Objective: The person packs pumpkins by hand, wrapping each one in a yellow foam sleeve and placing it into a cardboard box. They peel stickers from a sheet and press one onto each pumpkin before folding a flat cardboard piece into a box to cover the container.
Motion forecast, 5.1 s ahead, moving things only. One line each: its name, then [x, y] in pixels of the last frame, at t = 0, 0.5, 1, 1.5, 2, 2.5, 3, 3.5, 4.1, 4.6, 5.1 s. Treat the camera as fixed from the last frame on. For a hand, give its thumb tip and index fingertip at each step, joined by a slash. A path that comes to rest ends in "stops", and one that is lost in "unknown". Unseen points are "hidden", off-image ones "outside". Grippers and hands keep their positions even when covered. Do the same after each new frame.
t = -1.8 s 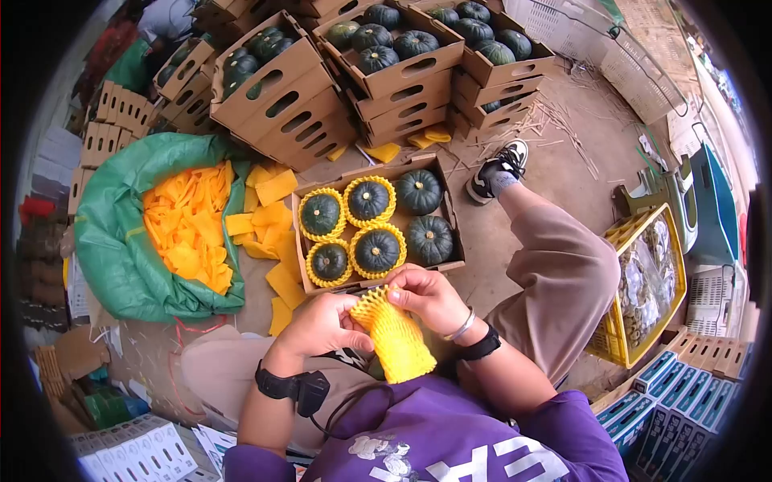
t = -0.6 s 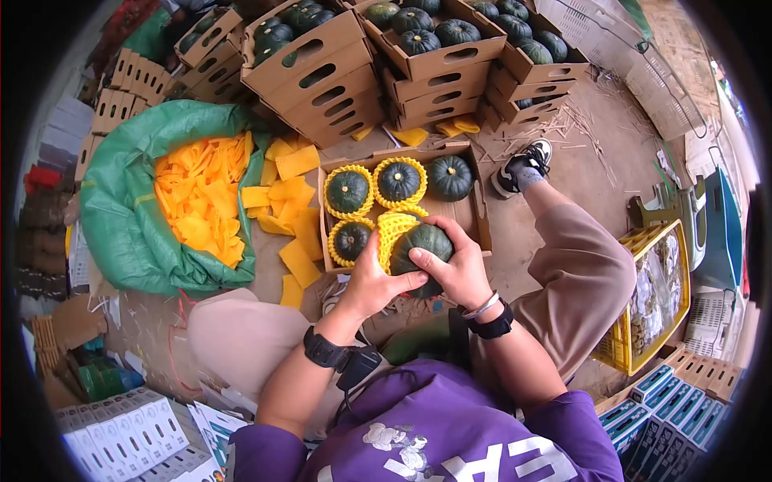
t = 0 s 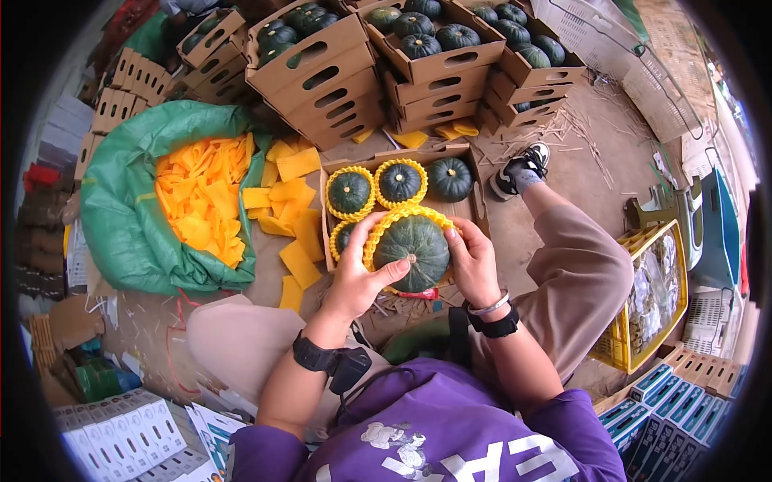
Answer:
yellow foam net sleeve: [404, 214] [412, 221] [437, 242] [476, 224] [453, 204] stops
dark green pumpkin: [411, 253] [411, 256] [436, 233] [468, 222] [455, 224] stops
yellow foam net sleeve: [292, 293] [292, 293] [292, 293] [292, 293] [292, 293] [292, 286] [283, 245] [391, 254] [401, 184] [397, 196] [372, 196]
left hand: [407, 261]/[390, 219] [415, 268]/[390, 222] [459, 255]/[456, 201] [483, 240]/[481, 204] [428, 216]/[428, 197] [283, 285]/[278, 282] [278, 235]/[282, 219] [357, 247]/[354, 240] [397, 194]/[387, 183] [390, 206]/[396, 189] [382, 211]/[380, 186]
right hand: [449, 230]/[444, 229] [436, 253]/[422, 226] [482, 224]/[473, 219] [489, 244]/[488, 248] [483, 230]/[485, 217] [446, 240]/[448, 209] [383, 262]/[390, 224] [421, 262]/[427, 250] [443, 181]/[441, 157] [441, 174]/[454, 148] [441, 191]/[444, 152]

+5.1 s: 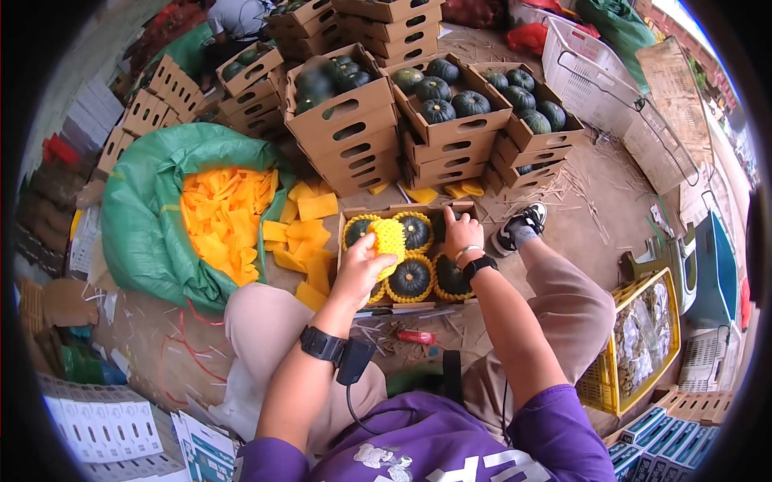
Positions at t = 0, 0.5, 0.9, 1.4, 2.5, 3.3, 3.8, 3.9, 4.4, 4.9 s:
yellow foam net sleeve: [387, 241] [411, 256] [408, 260] [418, 262] [465, 229] [443, 219] stops
dark green pumpkin: [451, 227] [428, 278] [425, 293] [413, 290] [452, 225] [446, 228] stops
left hand: [394, 254]/[394, 234] [422, 295]/[397, 245] [409, 290]/[411, 259] [420, 309]/[396, 249] [469, 246]/[468, 215] [241, 291]/[244, 279] [251, 479]/[252, 477] outside outside outside
right hand: [445, 244]/[450, 209] [427, 271]/[434, 260] [441, 259]/[432, 256] [443, 266]/[417, 261] [463, 274]/[457, 258] [463, 251]/[457, 232] [446, 240]/[435, 227] [445, 240]/[434, 227] [424, 232]/[421, 215] [412, 246]/[409, 228]

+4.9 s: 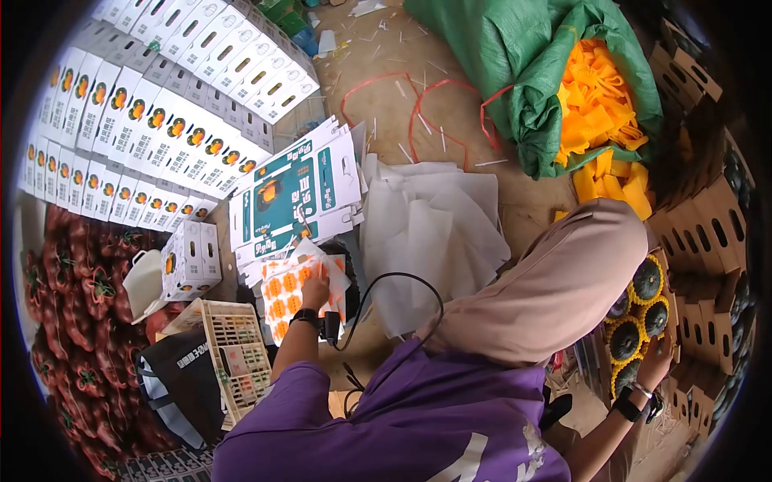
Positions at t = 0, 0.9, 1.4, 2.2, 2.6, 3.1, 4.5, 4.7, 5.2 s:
white sheet of orange stickers: [311, 277] [600, 220] [598, 223] [617, 317] [627, 281] [629, 275] [645, 266] [646, 269] [649, 278]
orange flower-shaped sticker: hidden hidden hidden [597, 312] [620, 298] stops
left hand: [328, 279]/[325, 272] [502, 261]/[504, 242] [510, 238]/[506, 238] [597, 305]/[594, 305] [602, 284]/[598, 284] [607, 289]/[604, 282] [622, 261]/[619, 262] [625, 255]/[625, 257] [635, 308]/[632, 301]
right hand: [657, 336]/[667, 327] [584, 304]/[601, 284] [578, 306]/[592, 290] [616, 327]/[611, 328] [617, 305]/[620, 305] [619, 305]/[623, 298] [639, 275]/[655, 258] [632, 292]/[646, 273] [624, 328]/[646, 312]

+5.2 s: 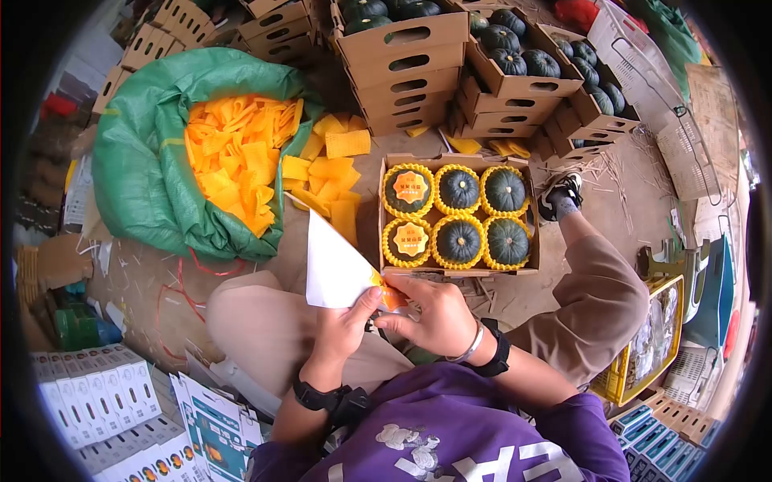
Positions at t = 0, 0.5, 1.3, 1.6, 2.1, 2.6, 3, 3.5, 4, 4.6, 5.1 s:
white sheet of orange stickers: [340, 271] [358, 286] [383, 293] [368, 271] [350, 214] [345, 263] [333, 293] [334, 281] [336, 245] [337, 254] [337, 271]
orange flower-shaped sticker: [390, 295] [424, 237] [455, 183] [461, 187] stops
orange flower-shaped sticker: hidden hidden [433, 310] [472, 247] [508, 183] stops
orange flower-shaped sticker: hidden hidden hidden hidden hidden [419, 261] [413, 271] [405, 284] [398, 296] [458, 235] [455, 232]
left hand: [375, 288]/[373, 279] [387, 302]/[387, 305] [372, 283]/[372, 273] [382, 315]/[384, 270] [352, 282]/[340, 246] [342, 271]/[321, 239] [398, 310]/[394, 283] [377, 297]/[380, 290] [378, 296]/[379, 287] [374, 293]/[365, 281] [371, 285]/[368, 273]
right hand: [383, 320]/[388, 274] [407, 312]/[399, 311] [446, 210]/[449, 176] [417, 286]/[409, 281] [504, 196]/[506, 197] [461, 247]/[467, 200] [421, 306]/[423, 270] [400, 331]/[397, 302] [410, 329]/[411, 297] [458, 254]/[459, 248] [447, 247]/[444, 226]

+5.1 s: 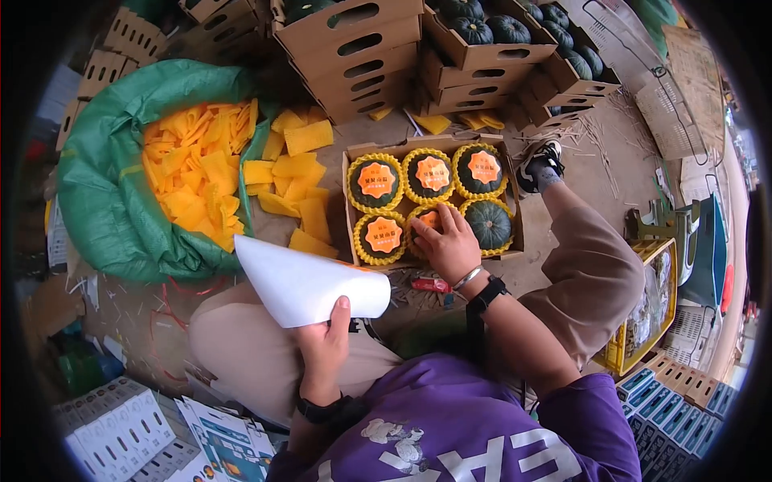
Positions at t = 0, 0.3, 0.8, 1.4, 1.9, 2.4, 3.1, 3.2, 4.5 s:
white sheet of orange stickers: [309, 283] [314, 296] [338, 276] [329, 261] [138, 297] [270, 340] [262, 338] [262, 338] hidden
teal printed cardboard box lid: [232, 440] [232, 440] [232, 440] [232, 440] [232, 440] [232, 440] [201, 451] [190, 447] hidden
left hand: [343, 299]/[338, 286] [344, 344]/[327, 292] [349, 338]/[348, 287] [332, 322]/[325, 274] [147, 391]/[128, 356] [287, 347]/[292, 339] [212, 409]/[214, 411] [206, 413]/[208, 415] outside/[197, 477]
right hand: [422, 240]/[416, 219] [382, 332]/[379, 299] [399, 327]/[397, 310] [491, 234]/[490, 226] [471, 235]/[473, 200] [476, 231]/[480, 200] [481, 242]/[486, 210] [485, 232]/[491, 202] [465, 394]/[457, 375]

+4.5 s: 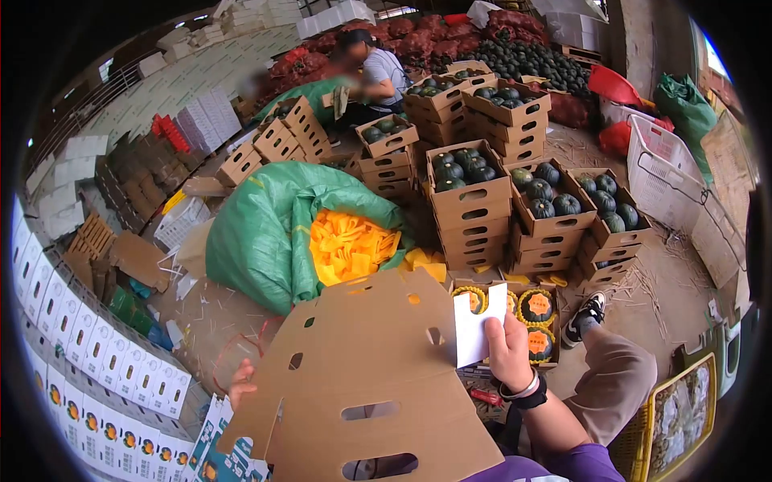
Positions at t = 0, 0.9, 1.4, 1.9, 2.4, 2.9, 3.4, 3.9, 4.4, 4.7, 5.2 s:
teal printed cardboard box lid: [362, 380] [400, 264] [423, 331] [435, 341] [463, 373] [523, 271] [521, 307] [521, 315] [538, 318] [524, 319] [521, 312]
left hand: [255, 397]/[257, 388] [377, 381]/[372, 368] [300, 328]/[310, 308] [306, 280]/[328, 288] [408, 315]/[413, 285] [396, 253]/[412, 255] [444, 316]/[449, 324] [433, 327]/[441, 334] [463, 314]/[456, 314] [455, 301]/[446, 299] [468, 300]/[459, 297]
right hand: [481, 324]/[482, 335] [434, 374]/[441, 361] [458, 296]/[442, 270] [447, 258]/[432, 258] [477, 285]/[478, 282] [567, 280]/[546, 277] [558, 309]/[549, 326] [555, 317]/[551, 336] [551, 307]/[554, 307] stops

